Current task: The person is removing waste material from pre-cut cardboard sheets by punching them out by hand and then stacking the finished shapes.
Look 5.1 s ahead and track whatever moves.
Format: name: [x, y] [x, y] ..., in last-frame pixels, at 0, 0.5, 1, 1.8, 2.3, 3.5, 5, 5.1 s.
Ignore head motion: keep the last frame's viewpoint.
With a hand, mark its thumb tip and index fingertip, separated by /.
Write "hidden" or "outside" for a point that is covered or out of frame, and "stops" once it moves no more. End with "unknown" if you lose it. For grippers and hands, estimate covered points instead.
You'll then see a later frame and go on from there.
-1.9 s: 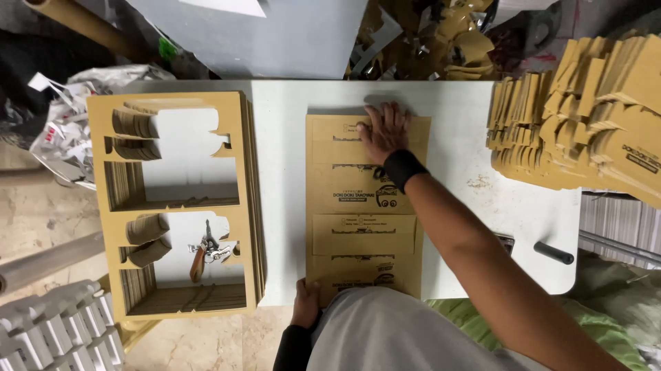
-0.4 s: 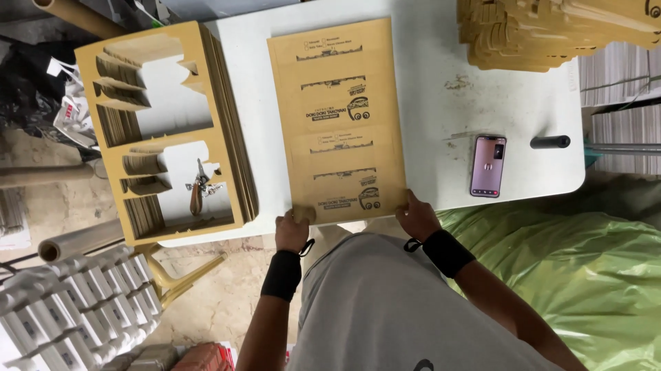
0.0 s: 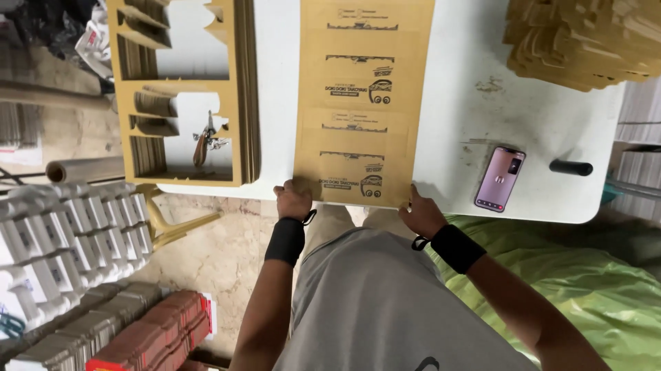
left hand: [307, 191]/[292, 185] [306, 193]/[296, 185] [298, 188]/[294, 183] [296, 188]/[293, 180] [297, 187]/[294, 181] [299, 179]/[293, 173] [275, 141]/[278, 162] [284, 151]/[284, 151]
right hand: [398, 209]/[410, 184] [396, 202]/[413, 188] [393, 199]/[411, 190] [391, 198]/[409, 189] [392, 198]/[409, 190] [392, 198]/[408, 191] [417, 148]/[417, 145] [427, 150]/[433, 143]

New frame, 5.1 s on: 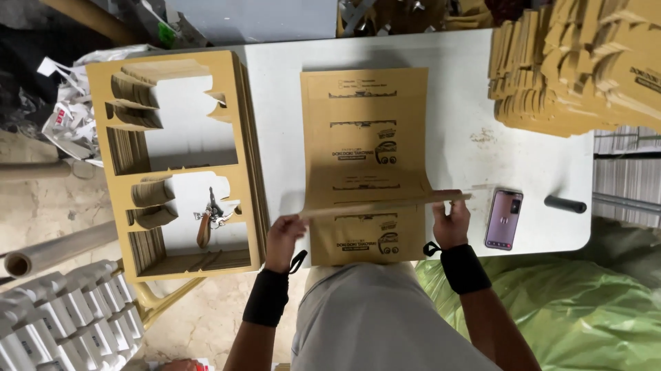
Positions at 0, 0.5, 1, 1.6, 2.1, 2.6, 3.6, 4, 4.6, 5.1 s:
bundle of printed brown die-cut cardboard sheets: [367, 168] [373, 133] [366, 129] [365, 125] [365, 122] [371, 148] [368, 167] stops
left hand: [301, 221]/[299, 220] [325, 145]/[310, 140] [322, 126]/[303, 130] [322, 129]/[303, 133] [324, 128]/[305, 134] [300, 165]/[300, 149] [334, 267]/[314, 229] [324, 241]/[320, 241] [321, 247]/[316, 245] [323, 250]/[315, 249]
right hand: [439, 201]/[444, 194] [428, 114]/[431, 128] [414, 96]/[424, 113] [412, 112]/[432, 108] [410, 112]/[431, 110] [468, 155]/[450, 148] [412, 264]/[433, 223] [345, 247]/[358, 261] [333, 244]/[342, 253] [334, 244]/[344, 253]

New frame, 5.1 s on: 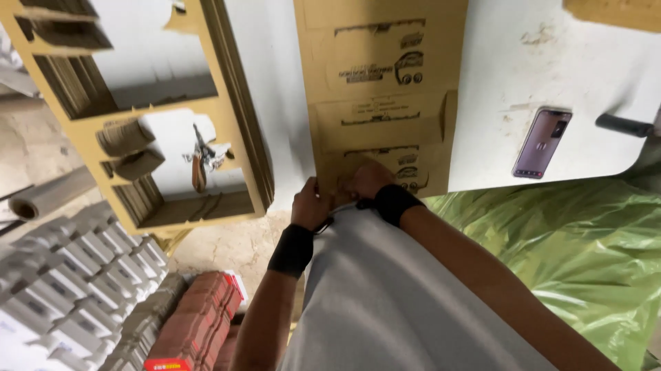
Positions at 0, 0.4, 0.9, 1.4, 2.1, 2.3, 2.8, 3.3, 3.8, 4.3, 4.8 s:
left hand: [332, 190]/[322, 188] [342, 178]/[324, 181] [345, 185]/[325, 185] [323, 158]/[308, 150] [326, 137]/[311, 139] [327, 128]/[316, 138] [321, 128]/[314, 142] [321, 129]/[312, 142] [320, 120]/[308, 131] [322, 126]/[309, 134] [328, 141]/[316, 146]
right hand: [343, 181]/[354, 190] [342, 180]/[352, 188] [343, 178]/[353, 183] [364, 172]/[370, 181] [364, 145]/[370, 162] [336, 145]/[344, 160] [321, 148]/[338, 158] [321, 148]/[335, 158] [316, 128]/[334, 151] [322, 137]/[333, 152] [333, 153]/[348, 156]

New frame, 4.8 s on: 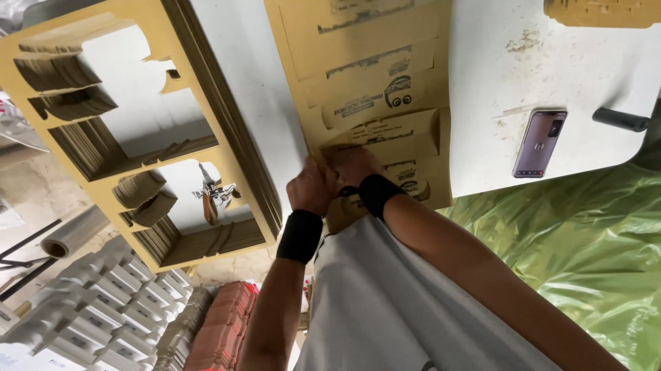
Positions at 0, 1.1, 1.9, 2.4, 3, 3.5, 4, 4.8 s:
bundle of printed brown die-cut cardboard sheets: [372, 115] [373, 117] [366, 114] [367, 116] [373, 111] [374, 119] [373, 135] [362, 136]
left hand: [330, 171]/[319, 176] [333, 181]/[322, 188] [334, 189]/[326, 196] [338, 183]/[322, 186] [333, 193]/[319, 190] [352, 205]/[328, 204] [338, 237]/[313, 219] [386, 205]/[411, 166]
right hand: [336, 177]/[351, 179] [329, 196]/[352, 204] [349, 195]/[355, 205] [353, 199]/[358, 203] [346, 184]/[355, 194] [336, 192]/[358, 198] [428, 196]/[427, 190] [428, 210]/[422, 208]

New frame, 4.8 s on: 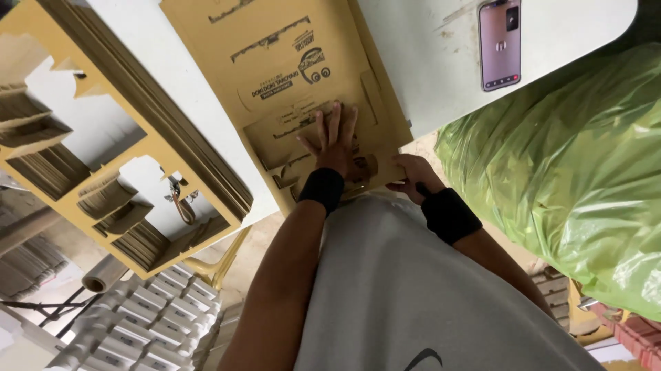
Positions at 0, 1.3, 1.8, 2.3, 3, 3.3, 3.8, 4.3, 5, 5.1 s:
bundle of printed brown die-cut cardboard sheets: [299, 95] [307, 87] [307, 86] [307, 84] [305, 79] [298, 76] [306, 77] [305, 82] [297, 84] [297, 84]
left hand: [350, 162]/[355, 110] [371, 163]/[359, 106] [367, 158]/[361, 106] [367, 170]/[360, 105] [356, 124]/[324, 69] [367, 132]/[332, 79] [363, 118]/[328, 73] [362, 118]/[329, 74] [360, 127]/[330, 72] [360, 131]/[331, 76]
right hand: [393, 155]/[394, 158] [398, 127]/[366, 154] [402, 125]/[391, 153] [386, 136]/[396, 136] [379, 119]/[400, 125] [367, 120]/[391, 126] [395, 129]/[403, 128] [386, 120]/[391, 118] [365, 113]/[377, 129] [381, 102]/[376, 130]

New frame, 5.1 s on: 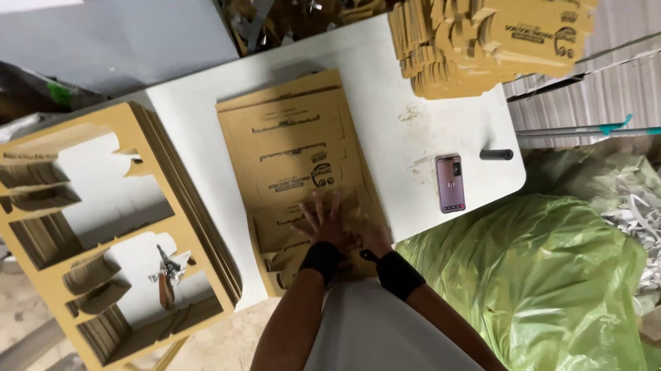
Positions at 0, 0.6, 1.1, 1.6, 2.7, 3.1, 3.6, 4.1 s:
bundle of printed brown die-cut cardboard sheets: [303, 193] [306, 194] [306, 189] [310, 187] [314, 183] [310, 181] [314, 180] [314, 174]
left hand: [353, 236]/[335, 192] [353, 237]/[339, 190] [353, 236]/[337, 190] [357, 202]/[301, 173] [355, 196]/[306, 168] [358, 191]/[303, 168] [339, 199]/[274, 195] [341, 196]/[276, 192]
right hand: [366, 214]/[360, 236] [370, 209]/[365, 220] [365, 206]/[373, 217] [348, 173]/[362, 180] [343, 178]/[365, 184] [342, 178]/[361, 181] [351, 172]/[359, 179] [337, 169]/[337, 165]

